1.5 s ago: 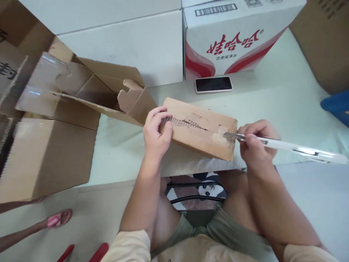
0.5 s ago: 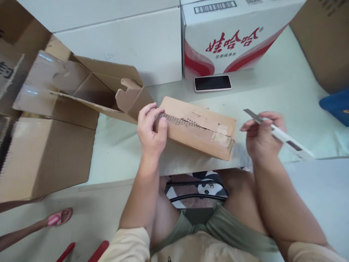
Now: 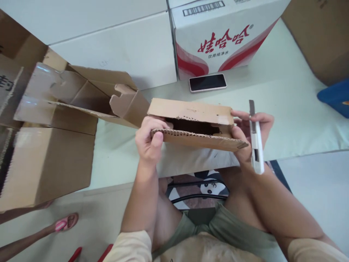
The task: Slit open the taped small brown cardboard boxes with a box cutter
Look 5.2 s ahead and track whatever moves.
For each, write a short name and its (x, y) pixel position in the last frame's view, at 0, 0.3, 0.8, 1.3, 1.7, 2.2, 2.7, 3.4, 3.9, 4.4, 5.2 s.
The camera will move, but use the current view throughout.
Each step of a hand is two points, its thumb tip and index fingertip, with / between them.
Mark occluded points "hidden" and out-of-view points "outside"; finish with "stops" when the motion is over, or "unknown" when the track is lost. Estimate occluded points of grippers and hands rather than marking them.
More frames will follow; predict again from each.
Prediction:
small taped brown cardboard box: (194, 127) (195, 138) (195, 138) (199, 134) (195, 151) (193, 149) (204, 141) (204, 129) (202, 145) (205, 149) (190, 119)
white box cutter: (256, 140) (246, 171) (247, 167) (261, 156) (236, 178) (245, 180) (254, 164) (265, 145) (266, 165) (268, 175) (244, 138)
left hand: (160, 131)/(163, 134) (158, 129)/(169, 133) (154, 135)/(158, 142) (148, 152)/(158, 156) (156, 148)/(151, 157) (157, 132)/(164, 129) (149, 138)/(164, 142) (172, 153)/(155, 120) (161, 146)/(152, 119) (163, 149)/(157, 118) (154, 114)/(158, 114)
right hand: (231, 129)/(247, 124) (221, 152)/(216, 152) (219, 149)/(225, 151) (231, 142)/(246, 155) (213, 168)/(223, 168) (215, 174)/(231, 169) unknown

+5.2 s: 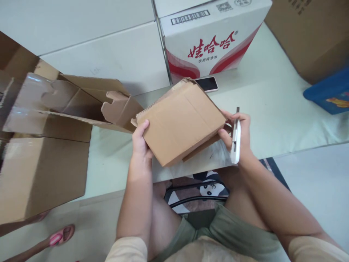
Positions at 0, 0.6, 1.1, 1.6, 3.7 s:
small taped brown cardboard box: (183, 122) (182, 126) (186, 124) (180, 121) (194, 123)
white box cutter: (236, 138) (225, 136) (227, 133) (238, 142) (228, 157)
left hand: (147, 119)/(152, 119) (147, 120)/(151, 118) (152, 121)/(155, 119) (139, 119)/(147, 118) (159, 120)/(165, 117)
right hand: (217, 131)/(230, 121) (212, 135)/(219, 114) (217, 127)/(225, 116) (225, 129)/(242, 130) (208, 143)/(222, 139)

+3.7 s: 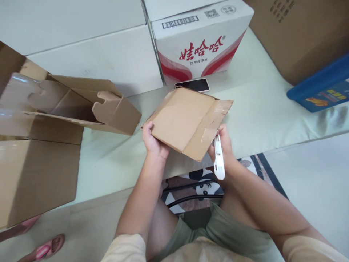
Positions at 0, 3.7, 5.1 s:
small taped brown cardboard box: (187, 122) hidden (154, 179)
white box cutter: (219, 154) outside (222, 238)
larger open brown carton with taped flaps: (35, 167) (15, 171) (30, 126)
right hand: (200, 142)/(214, 137) (4, 225)/(7, 219) (176, 204)/(188, 202)

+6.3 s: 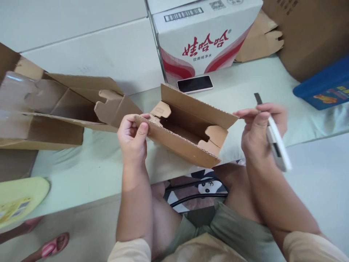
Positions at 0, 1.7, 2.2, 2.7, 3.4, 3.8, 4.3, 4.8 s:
small taped brown cardboard box: (188, 127) (172, 108) (188, 126) (184, 128) stops
white box cutter: (274, 137) (237, 144) (225, 138) (221, 129) (220, 129) (229, 119) (231, 124) (218, 121)
left hand: (147, 124)/(142, 122) (133, 117)/(146, 121) (173, 135)/(170, 140) (171, 133)/(176, 123) stops
right hand: (263, 111)/(256, 110) (214, 141)/(219, 128) (207, 132)/(215, 123) (207, 128)/(218, 116) (216, 123)/(226, 107) (219, 121)/(222, 111) (231, 111)/(228, 116) (217, 113)/(218, 116)

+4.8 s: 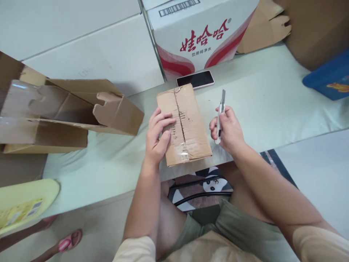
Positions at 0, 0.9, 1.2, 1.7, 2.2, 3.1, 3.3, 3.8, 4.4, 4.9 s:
white box cutter: (220, 118) (240, 112) (249, 119) (245, 167) (253, 166) (258, 172) (256, 172) (264, 170) (261, 168) (259, 171)
right hand: (218, 109)/(219, 112) (221, 122)/(218, 114) (237, 111)/(231, 112) (218, 149)/(215, 153) (219, 151)/(218, 156) (222, 156)/(222, 161) (221, 155)/(222, 162) (224, 155)/(225, 163) (220, 154)/(223, 161) (216, 151)/(216, 157)

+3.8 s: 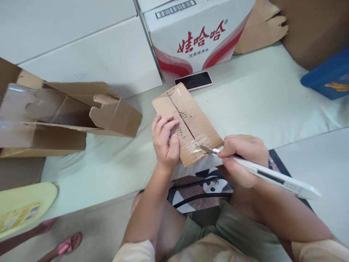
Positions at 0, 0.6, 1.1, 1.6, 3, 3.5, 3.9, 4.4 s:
right hand: (222, 158)/(223, 165) (218, 156)/(220, 163) (213, 153)/(213, 159) (216, 153)/(214, 159) (220, 157)/(220, 163) stops

